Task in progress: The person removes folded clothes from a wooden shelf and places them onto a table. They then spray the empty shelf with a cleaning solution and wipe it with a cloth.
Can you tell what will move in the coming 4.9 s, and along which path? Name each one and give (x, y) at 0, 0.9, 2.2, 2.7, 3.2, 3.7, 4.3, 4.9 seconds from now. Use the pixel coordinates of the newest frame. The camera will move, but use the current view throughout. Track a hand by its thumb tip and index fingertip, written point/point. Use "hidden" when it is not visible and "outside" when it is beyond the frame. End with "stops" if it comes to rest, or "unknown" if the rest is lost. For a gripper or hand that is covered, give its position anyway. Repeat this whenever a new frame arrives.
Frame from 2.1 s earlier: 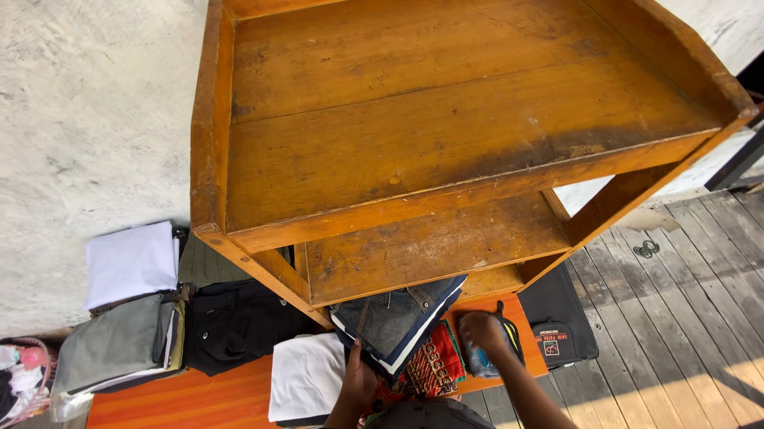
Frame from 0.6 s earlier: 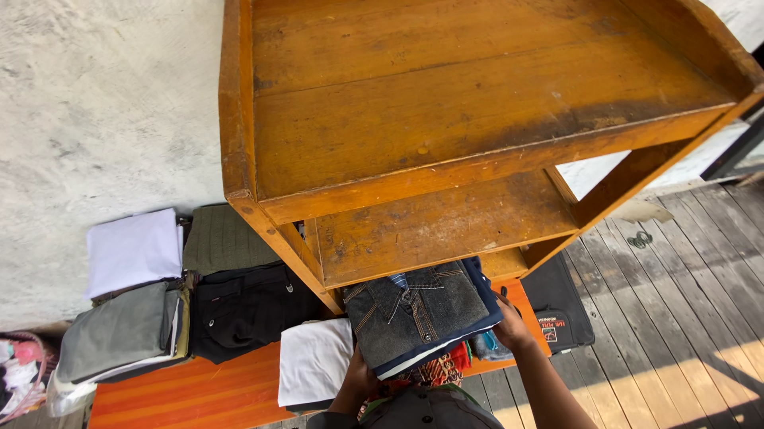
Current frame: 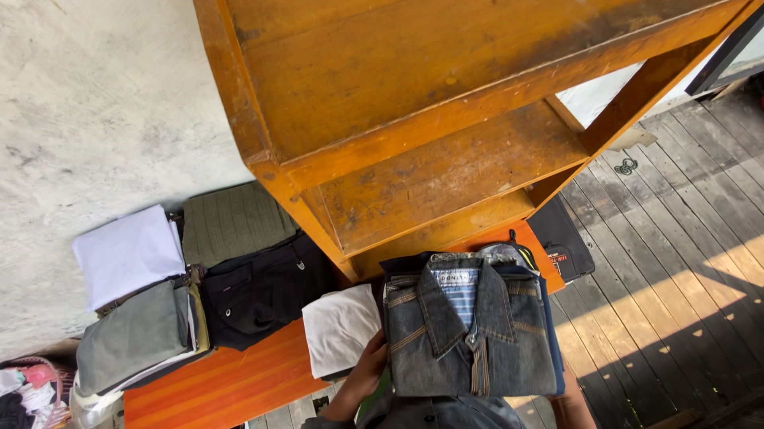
stack of folded shirts with dark denim shirt on top: (468, 327) outside outside outside stops
folded white and grey clothes stack: (340, 330) (340, 330) (340, 330) (340, 330) (326, 345) (285, 362) (231, 395) (231, 395)
folded red patterned cloth stack: (452, 308) (452, 308) (452, 308) (452, 308) (452, 308) (452, 308) (452, 308) (413, 316)
left hand: (391, 343)/(398, 327) outside outside outside/(154, 393) outside/(162, 416) outside/(164, 413) stops
right hand: (541, 346)/(534, 329) (403, 370)/(393, 364) (226, 417)/(246, 402) (360, 330)/(374, 327) (341, 349)/(371, 328) (306, 365)/(341, 328) (390, 325)/(418, 330) (359, 330)/(365, 329)

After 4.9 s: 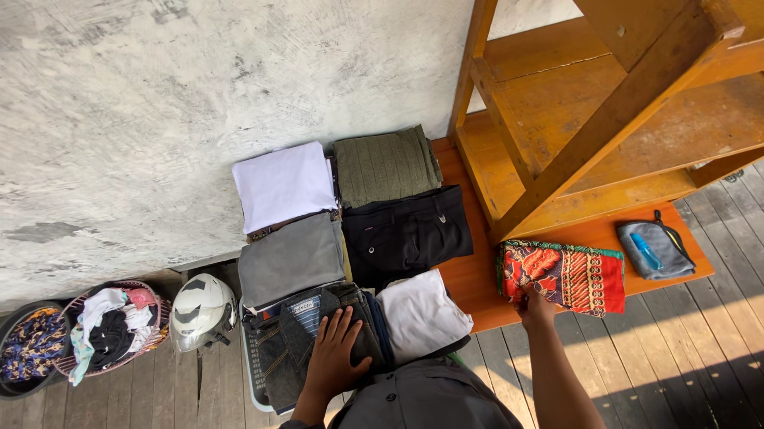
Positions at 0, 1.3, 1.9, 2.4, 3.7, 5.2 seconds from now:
folded white and grey clothes stack: (421, 316) (442, 289) (408, 231) (410, 225) stops
folded red patterned cloth stack: (561, 276) (566, 281) (566, 281) (566, 281) (438, 313) (457, 292)
left hand: (369, 360)/(358, 322) (371, 359)/(359, 323) (371, 356)/(361, 322) (372, 352)/(360, 318) (371, 358)/(360, 326) (438, 321)/(424, 302)
right hand: (524, 279)/(528, 279) (472, 283)/(463, 270) (429, 226)/(440, 229) (557, 261)/(554, 258) (421, 315)/(449, 279) (565, 334)/(560, 323)

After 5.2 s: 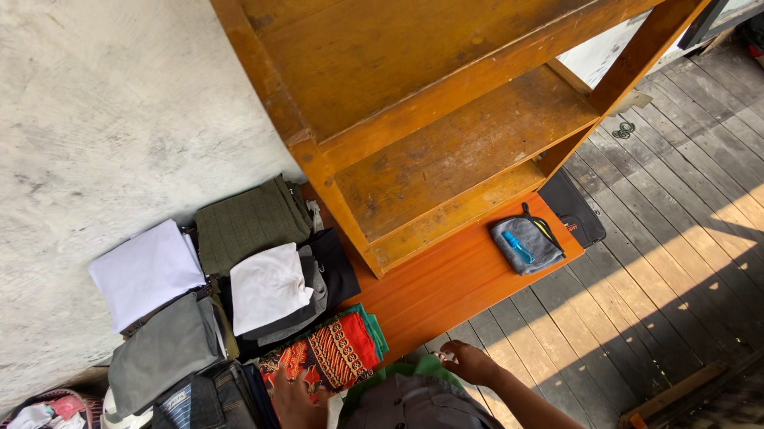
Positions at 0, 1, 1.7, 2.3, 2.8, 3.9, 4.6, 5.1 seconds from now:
small blue spray bottle: (517, 247) (520, 244) (491, 237) (491, 257) (473, 263) (475, 249) (526, 203) (508, 224)
small translucent blue bottle cap: hidden hidden (489, 223) (487, 242) hidden (444, 255) (505, 201) (496, 212)
left hand: (317, 388)/(300, 373) (398, 316)/(392, 312) (497, 229)/(480, 235) (500, 231)/(487, 256) (483, 234)/(470, 257) (453, 241)/(451, 267) (529, 193)/(520, 193) (516, 199)/(513, 202)
right hand: (443, 362)/(441, 350) (521, 246)/(530, 228) (514, 230)/(498, 221) (504, 248)/(485, 250) (483, 258)/(480, 246) (485, 251)/(479, 243) (551, 185)/(516, 168) (534, 222)/(504, 192)

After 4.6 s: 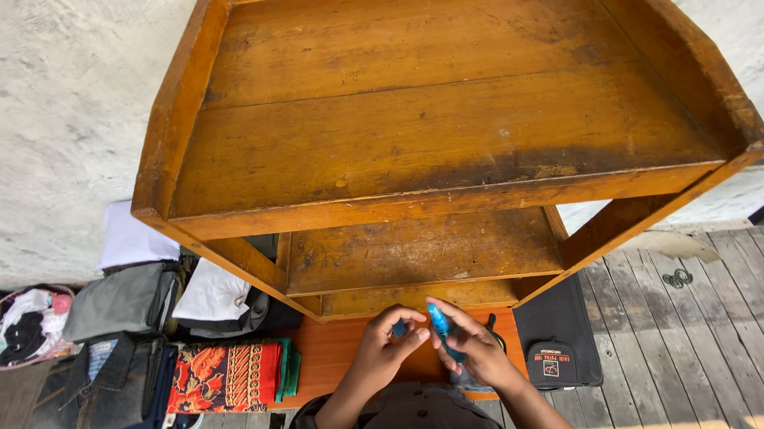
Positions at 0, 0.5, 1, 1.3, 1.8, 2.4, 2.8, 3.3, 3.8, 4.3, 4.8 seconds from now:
small blue spray bottle: (444, 329) (423, 338) (410, 324) (448, 274) (378, 184) (379, 131) (429, 102) (458, 37) outside outside outside
small translucent blue bottle cap: (400, 329) (392, 333) (369, 322) (304, 286) (151, 200) (133, 200) (133, 202) (144, 190) (143, 194) (140, 193) (133, 193)
left hand: (423, 333)/(421, 326) (416, 329)/(415, 329) (402, 325)/(393, 311) (243, 248)/(220, 227) (179, 173)/(169, 171) (160, 181)/(161, 179) (159, 180)/(162, 179) (169, 193)/(149, 170) (169, 191)/(150, 175) (167, 189)/(151, 175) (161, 189)/(142, 172)
right hand: (448, 335)/(431, 299) (423, 361)/(413, 315) (410, 345)/(397, 299) (429, 291)/(421, 245) (362, 203)/(359, 132) (371, 139)/(353, 77) (410, 113)/(400, 44) (438, 47)/outside outside outside outside

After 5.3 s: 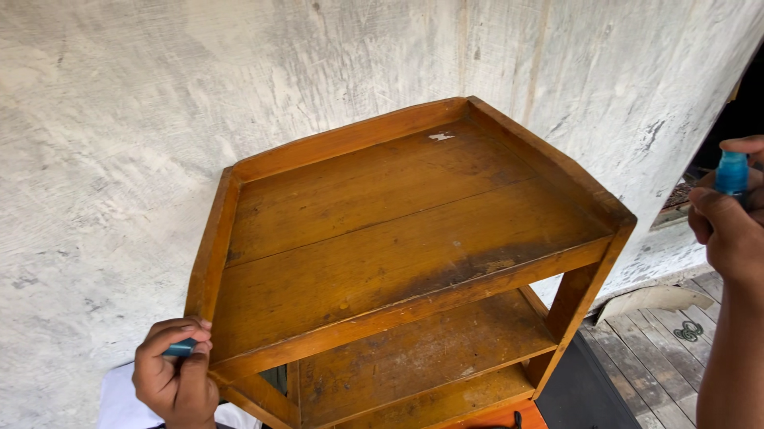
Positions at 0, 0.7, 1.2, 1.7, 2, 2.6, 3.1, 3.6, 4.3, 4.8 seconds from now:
small blue spray bottle: (732, 181) (681, 103) (634, 79) (624, 92) (685, 150) (584, 398) outside outside (533, 419) (553, 427)
small translucent blue bottle cap: (180, 348) (174, 340) (172, 341) (168, 345) (169, 349) (199, 422) outside outside (526, 418) (526, 418)
left hand: (199, 337)/(190, 325) (193, 338)/(192, 332) (189, 341)/(192, 331) (186, 342)/(189, 335) (186, 343)/(187, 337) (229, 415)/(227, 401) outside outside outside outside
right hand: (702, 186)/(722, 144) (660, 120)/(674, 79) (619, 95)/(631, 52) (610, 105)/(617, 69) (662, 163)/(678, 124) (568, 411)/(571, 373) outside outside (526, 422)/(529, 412) outside/(547, 412)

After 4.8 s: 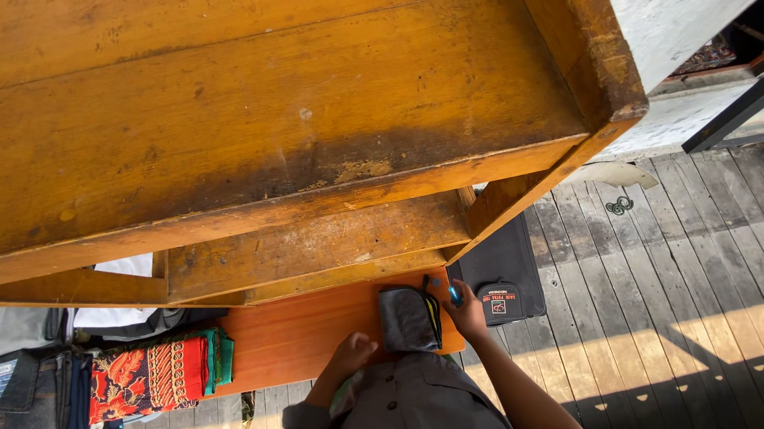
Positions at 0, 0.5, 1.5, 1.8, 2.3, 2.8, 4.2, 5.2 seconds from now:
small blue spray bottle: (455, 296) (479, 341) (448, 334) (472, 327) (420, 354) (406, 333) (391, 322) hidden
grey microfiber cloth with yellow underside: (409, 318) (410, 322) (299, 325) (278, 334) (255, 340) (248, 341) (281, 345) (316, 356)
left hand: (376, 340)/(367, 337) (401, 326)/(396, 321) (277, 340)/(294, 315) (251, 346)/(275, 317) (225, 352)/(252, 321) (217, 353)/(244, 322) (246, 352)/(273, 332) (266, 354)/(299, 335)
right hand: (445, 300)/(455, 282) (474, 348)/(473, 322) (436, 339)/(437, 314) (461, 336)/(476, 306) (412, 360)/(412, 330) (400, 346)/(398, 315) (389, 332)/(397, 311) (360, 342)/(336, 313)

